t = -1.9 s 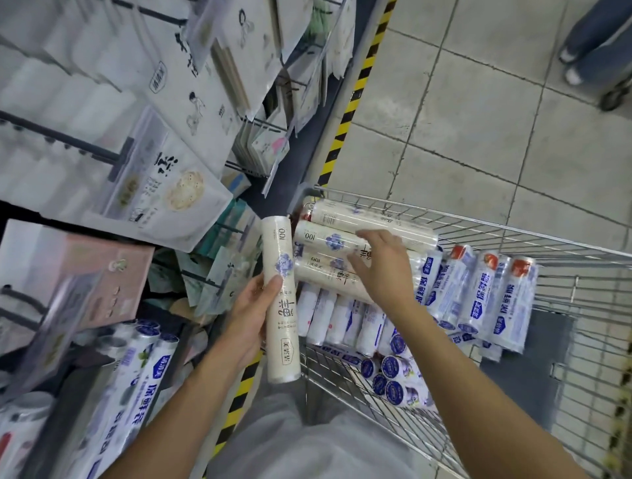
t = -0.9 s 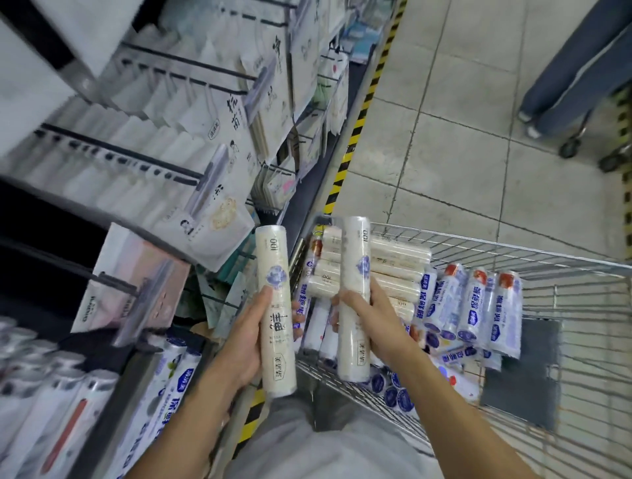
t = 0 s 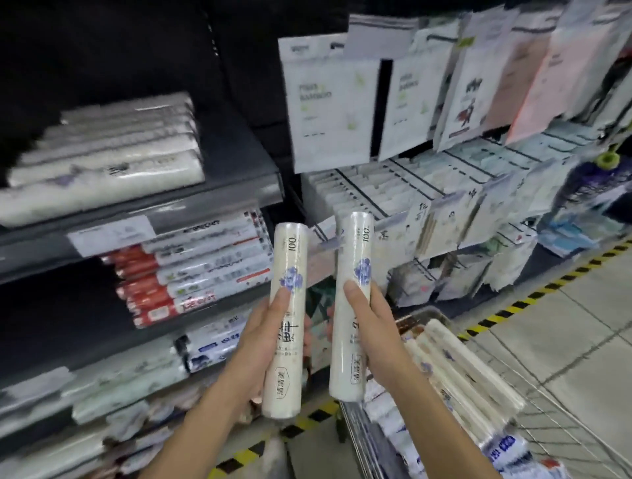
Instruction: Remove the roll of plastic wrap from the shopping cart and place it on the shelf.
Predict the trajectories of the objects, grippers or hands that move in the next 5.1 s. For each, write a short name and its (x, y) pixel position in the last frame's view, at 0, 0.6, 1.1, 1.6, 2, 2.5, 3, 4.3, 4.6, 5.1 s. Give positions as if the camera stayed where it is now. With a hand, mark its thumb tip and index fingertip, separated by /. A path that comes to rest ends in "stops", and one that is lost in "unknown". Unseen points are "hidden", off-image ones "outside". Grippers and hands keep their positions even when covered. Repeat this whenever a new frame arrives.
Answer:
cream plastic wrap roll with blue flower: (286, 320) (65, 305) outside outside outside (14, 255) (74, 185) (136, 189) (139, 192) (137, 186)
cream plastic wrap roll with blue flower: (352, 306) (152, 265) (58, 177) (101, 186) (116, 184) (99, 165) stops
left hand: (292, 289)/(305, 314) outside/(61, 287) outside outside outside outside outside (29, 257)/outside outside (68, 329)/(79, 318)
right hand: (346, 281)/(342, 273) (115, 229)/(150, 230) (17, 193)/(36, 156) (53, 205)/(49, 162) (74, 203)/(69, 167) outside (31, 201)/(8, 150) (89, 196)/(99, 159) (106, 202)/(100, 160) (166, 270)/(164, 263)

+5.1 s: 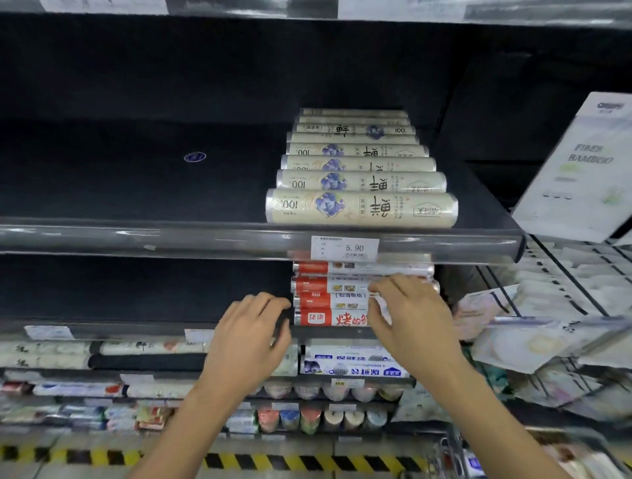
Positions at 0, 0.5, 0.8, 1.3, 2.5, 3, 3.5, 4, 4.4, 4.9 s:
cream plastic wrap roll with blue flower: hidden outside outside outside outside outside (546, 460) (548, 454) (595, 456) outside
left hand: (283, 322)/(285, 311) (314, 422)/(314, 418) outside/(358, 477) outside outside outside (562, 451)/(547, 467) (564, 437)/(547, 467) (621, 432)/(599, 470) outside
right hand: (376, 299)/(376, 292) outside/(395, 475) outside outside outside outside outside outside outside outside

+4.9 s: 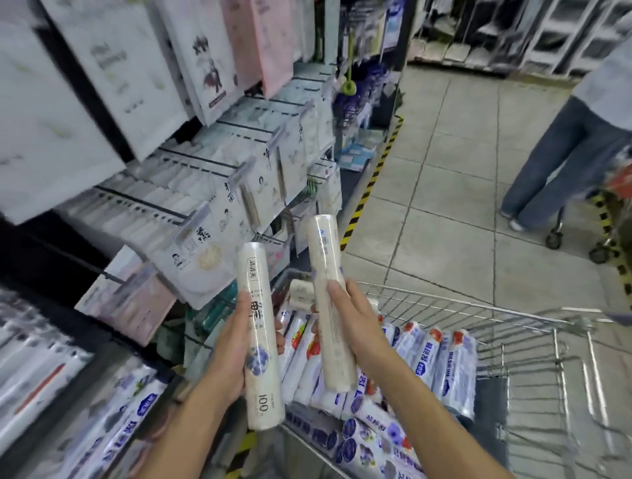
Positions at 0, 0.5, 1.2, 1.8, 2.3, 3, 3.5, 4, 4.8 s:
cream plastic wrap roll with blue flower: (259, 336) (123, 434) outside hidden hidden hidden outside hidden outside
cream plastic wrap roll with blue flower: (332, 303) (221, 340) outside outside outside outside outside outside outside
left hand: (249, 293)/(273, 314) (66, 387)/(142, 392) unknown
right hand: (329, 283)/(321, 286) (202, 321)/(194, 320) unknown

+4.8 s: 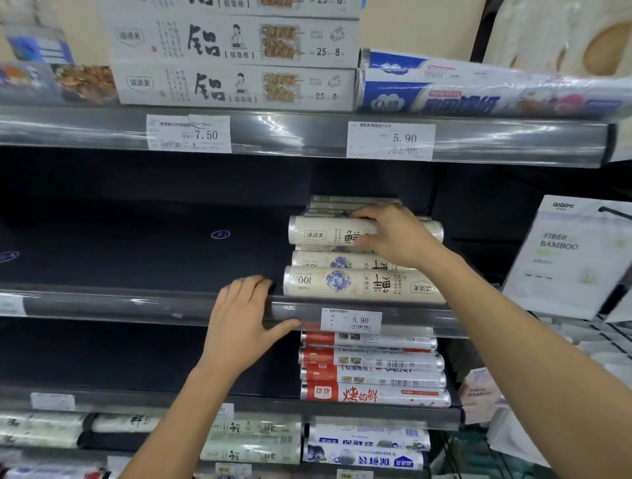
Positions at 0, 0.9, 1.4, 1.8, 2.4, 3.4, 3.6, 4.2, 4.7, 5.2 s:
left hand: (298, 317)/(268, 286) (284, 314)/(272, 288) (315, 445)/(314, 439) outside outside outside outside outside outside outside
right hand: (354, 242)/(352, 213) (360, 242)/(357, 220) (386, 451)/(390, 447) outside outside outside outside outside outside outside

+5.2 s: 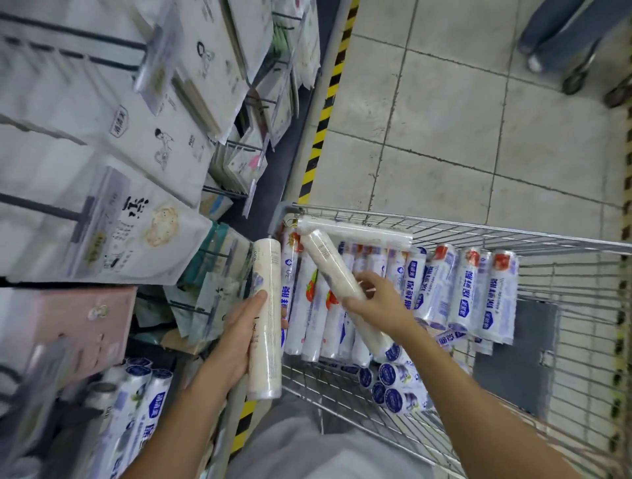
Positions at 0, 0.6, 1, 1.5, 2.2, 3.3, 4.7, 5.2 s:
cream plastic wrap roll with blue flower: (265, 318) (284, 380) outside outside hidden hidden hidden hidden
cream plastic wrap roll with blue flower: (348, 293) (382, 358) (391, 408) outside hidden hidden hidden hidden
left hand: (269, 292)/(278, 300) (287, 349)/(302, 349) (287, 457)/(295, 432) outside unknown
right hand: (341, 301)/(347, 283) (381, 344)/(364, 348) (396, 413)/(365, 405) outside unknown

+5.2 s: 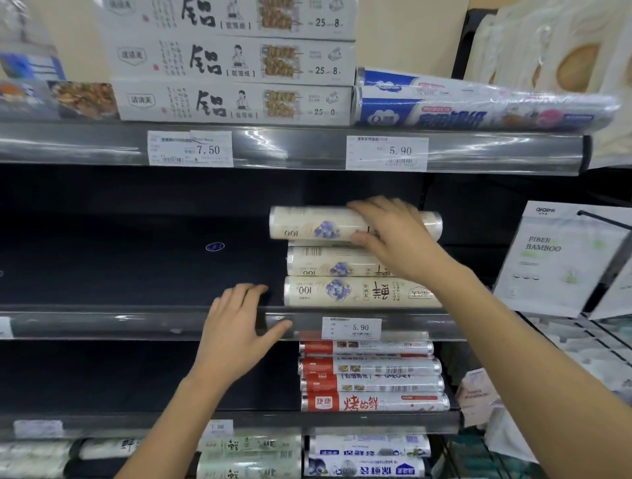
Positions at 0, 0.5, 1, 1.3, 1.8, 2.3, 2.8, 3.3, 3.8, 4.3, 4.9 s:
left hand: (288, 320)/(266, 290) (289, 323)/(265, 295) (289, 322)/(266, 294) (289, 322)/(266, 294) (274, 387)/(280, 371) outside outside outside outside outside outside
right hand: (353, 233)/(349, 203) (358, 220)/(354, 196) (356, 223)/(351, 200) (359, 224)/(358, 196) (382, 375)/(386, 374) outside outside outside outside outside outside

